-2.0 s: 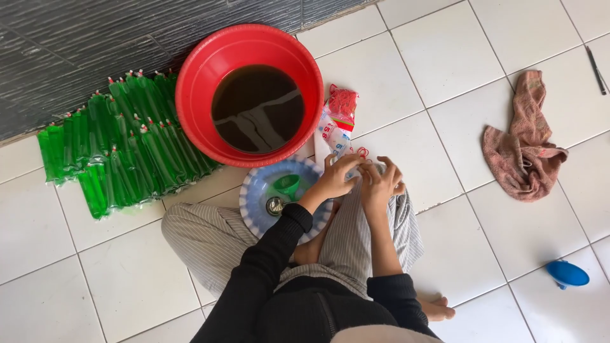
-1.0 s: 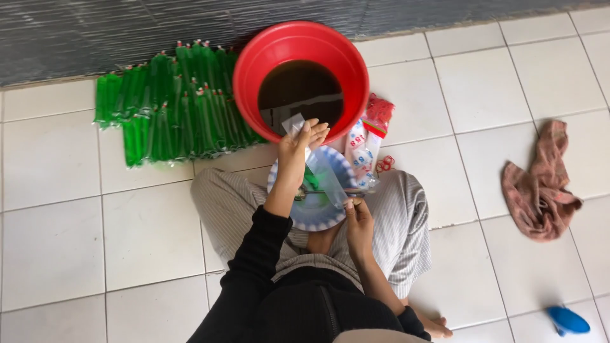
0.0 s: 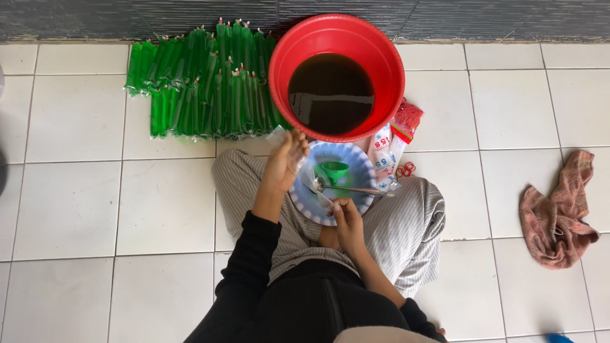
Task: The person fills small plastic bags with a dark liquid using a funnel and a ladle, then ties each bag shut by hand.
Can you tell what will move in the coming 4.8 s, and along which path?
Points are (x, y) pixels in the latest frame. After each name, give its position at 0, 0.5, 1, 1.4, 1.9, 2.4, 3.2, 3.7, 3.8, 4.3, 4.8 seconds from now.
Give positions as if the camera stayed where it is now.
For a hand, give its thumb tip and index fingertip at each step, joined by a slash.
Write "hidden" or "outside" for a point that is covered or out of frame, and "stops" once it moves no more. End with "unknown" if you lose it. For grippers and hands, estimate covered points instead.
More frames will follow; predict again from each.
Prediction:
green plastic funnel: (334, 171) (335, 171) (388, 135) (382, 137) (364, 140) (319, 128) (317, 152) (323, 155) (320, 152) (309, 151) (340, 122)
small metal ladle: (345, 189) (345, 189) (345, 189) (345, 189) (345, 189) (334, 182) (381, 109) (324, 94) (319, 105) (340, 131) (364, 118)
narrow clear plastic bag: (310, 178) (307, 191) (333, 164) (332, 165) (332, 164) (303, 152) hidden hidden hidden (301, 196) hidden
left hand: (287, 134)/(298, 131) (319, 146)/(322, 148) (354, 156)/(348, 135) (352, 156)/(347, 135) (355, 158)/(345, 132) (318, 148)/(307, 116) (317, 172)/(308, 145) (319, 175)/(316, 145) (317, 174)/(311, 143) (308, 166)/(297, 138) (346, 137)/(326, 105)
right hand: (338, 204)/(333, 207) (342, 173)/(343, 168) (403, 159)/(402, 159) (391, 161)/(389, 162) (373, 161)/(374, 163) (349, 173)/(354, 161) (397, 127)/(397, 124) (344, 110)/(338, 101) (342, 119)/(333, 111) (356, 132)/(355, 131) (394, 121)/(390, 119)

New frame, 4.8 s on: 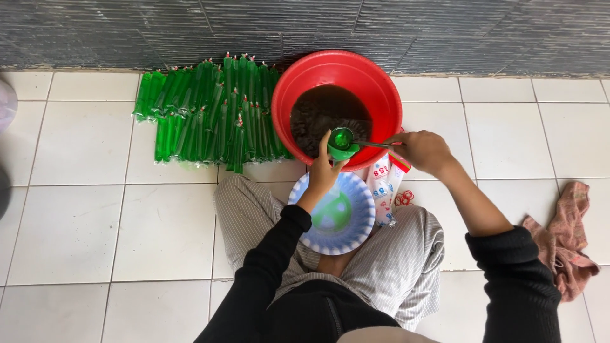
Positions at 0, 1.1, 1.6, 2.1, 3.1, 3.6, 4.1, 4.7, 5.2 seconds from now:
green plastic funnel: (342, 148) (325, 140) (323, 142) (350, 142) (353, 144) (331, 139) (336, 144) (347, 136) (346, 137)
small metal ladle: (366, 144) hidden (359, 154) (387, 130) (370, 152) (363, 160) (396, 140) (380, 144) (401, 125)
narrow clear plastic bag: hidden (321, 172) (318, 178) (332, 177) (339, 178) (325, 177) (325, 183) (338, 170) (337, 174)
left hand: (348, 161)/(329, 131) (333, 154)/(321, 120) (326, 154)/(318, 123) (355, 156)/(346, 121) (357, 159)/(354, 119) (339, 154)/(324, 120) (341, 157)/(327, 128) (354, 154)/(346, 116) (352, 154)/(343, 117)
right hand: (394, 148)/(390, 145) (373, 148)/(368, 147) (386, 148)/(380, 148) (418, 124)/(416, 126) (388, 151)/(384, 148) (389, 155)/(383, 153) (433, 133)/(428, 133) (404, 155)/(411, 156) (423, 144)/(424, 147)

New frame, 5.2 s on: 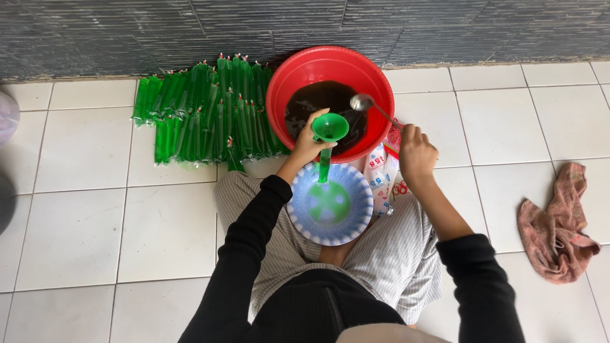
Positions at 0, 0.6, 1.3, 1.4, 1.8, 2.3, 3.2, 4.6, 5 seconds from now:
green plastic funnel: (330, 128) (321, 129) (327, 139) (322, 142) (314, 154) (340, 169) (348, 193) stops
small metal ladle: (380, 111) (358, 146) (367, 135) (368, 151) (351, 214) (353, 207) stops
narrow clear plastic bag: (324, 166) (318, 167) (322, 168) (320, 171) hidden hidden (333, 181) (351, 190) (349, 194)
left hand: (338, 145)/(326, 109) (330, 145)/(316, 111) (339, 150)/(325, 116) (335, 150)/(322, 119) (325, 164)/(314, 134) (342, 184)/(342, 151) (357, 170)/(367, 149) (365, 188)/(353, 193) (363, 186)/(355, 192)
right hand: (406, 131)/(407, 133) (378, 144)/(379, 147) (397, 147)/(407, 147) (400, 165)/(407, 166) (369, 234)/(372, 235) (362, 164)/(358, 164) (342, 163)/(339, 159) (384, 194)/(387, 193) (394, 190)/(396, 189)

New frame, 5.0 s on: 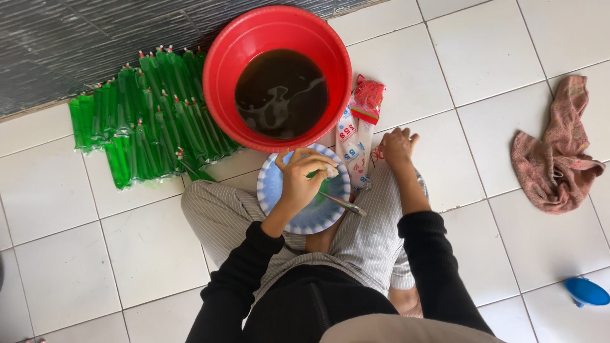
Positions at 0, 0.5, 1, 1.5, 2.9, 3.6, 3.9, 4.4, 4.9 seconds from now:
narrow clear plastic bag: (322, 179) (321, 181) (284, 200) (300, 177) (428, 118) (310, 129) (384, 84) (294, 107) (288, 127)
small red rubber band: (381, 152) (333, 154) (347, 129) (310, 155) hidden hidden hidden hidden (302, 124)
left hand: (336, 168)/(329, 175) (331, 161)/(323, 168) (303, 177)/(293, 179) (307, 161)/(299, 160) (457, 118)/(448, 121) (382, 64)/(370, 65) (352, 40)/(346, 50) (308, 81)/(303, 85) (296, 122)/(291, 129)
right hand: (382, 147)/(384, 145) (334, 152)/(340, 152) (351, 138)/(353, 138) (315, 154)/(320, 155) (361, 141)/(322, 141) (410, 84)/(392, 88) (331, 83)/(335, 54) (305, 110)/(313, 125) (320, 126)/(309, 115)

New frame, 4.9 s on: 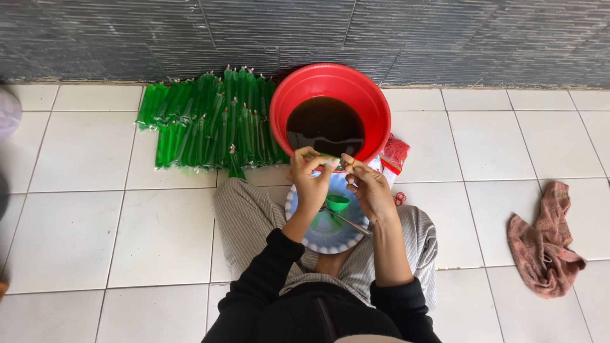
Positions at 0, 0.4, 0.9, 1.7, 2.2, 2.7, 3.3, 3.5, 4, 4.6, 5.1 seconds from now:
narrow clear plastic bag: (328, 163) (340, 172) (341, 178) (364, 182) (367, 201) (354, 189) (335, 189) (300, 184) (260, 179) stops
small red rubber band: (340, 164) (349, 169) (363, 176) (369, 175) (378, 182) (363, 177) (336, 170) (303, 167) (258, 163) (255, 159) (255, 159)
left hand: (337, 161)/(331, 165) (347, 171)/(352, 167) (360, 176)/(355, 172) (365, 175)/(369, 178) (364, 181)/(378, 177) (351, 174)/(349, 163) (333, 177)/(328, 162) (308, 191)/(299, 176) (260, 182)/(251, 177) (302, 190)/(301, 179) (374, 225)/(373, 223)
right hand: (355, 169)/(346, 159) (346, 177)/(346, 177) (358, 181)/(358, 177) (386, 187)/(396, 172) (374, 181)/(406, 163) (361, 176)/(376, 162) (338, 166)/(334, 168) (301, 168)/(295, 169) (269, 198)/(268, 180) (323, 200)/(320, 195) (387, 246)/(381, 238)

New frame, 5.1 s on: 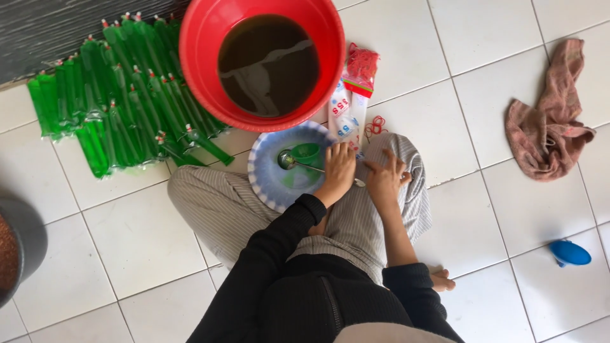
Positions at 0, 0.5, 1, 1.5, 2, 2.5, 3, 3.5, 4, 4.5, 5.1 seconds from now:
green plastic funnel: (304, 153) (304, 153) (304, 153) (304, 153) (304, 153) (304, 153) (304, 153) (304, 153) (311, 138) (314, 152) (315, 153)
narrow clear plastic bag: hidden hidden hidden hidden (377, 158) (367, 166) (425, 161) (295, 176) (280, 168) (287, 179) (289, 178)
left hand: (353, 156)/(351, 155) (354, 155)/(353, 154) (357, 155)/(361, 145) (356, 151)/(365, 139) (355, 143)/(356, 144) (365, 151)/(374, 139) (352, 162)/(361, 149) (272, 135)/(288, 133) (292, 167)/(285, 157) (296, 172)/(294, 168) (295, 179)/(293, 173)
right hand: (373, 173)/(364, 167) (360, 158)/(363, 161) (361, 155)/(365, 156) (359, 150)/(364, 148) (404, 139)/(400, 141) (368, 155)/(377, 157) (442, 152)/(439, 151) (308, 188)/(310, 186) (323, 148)/(325, 144) (332, 168)/(332, 169) (332, 171)/(330, 175)

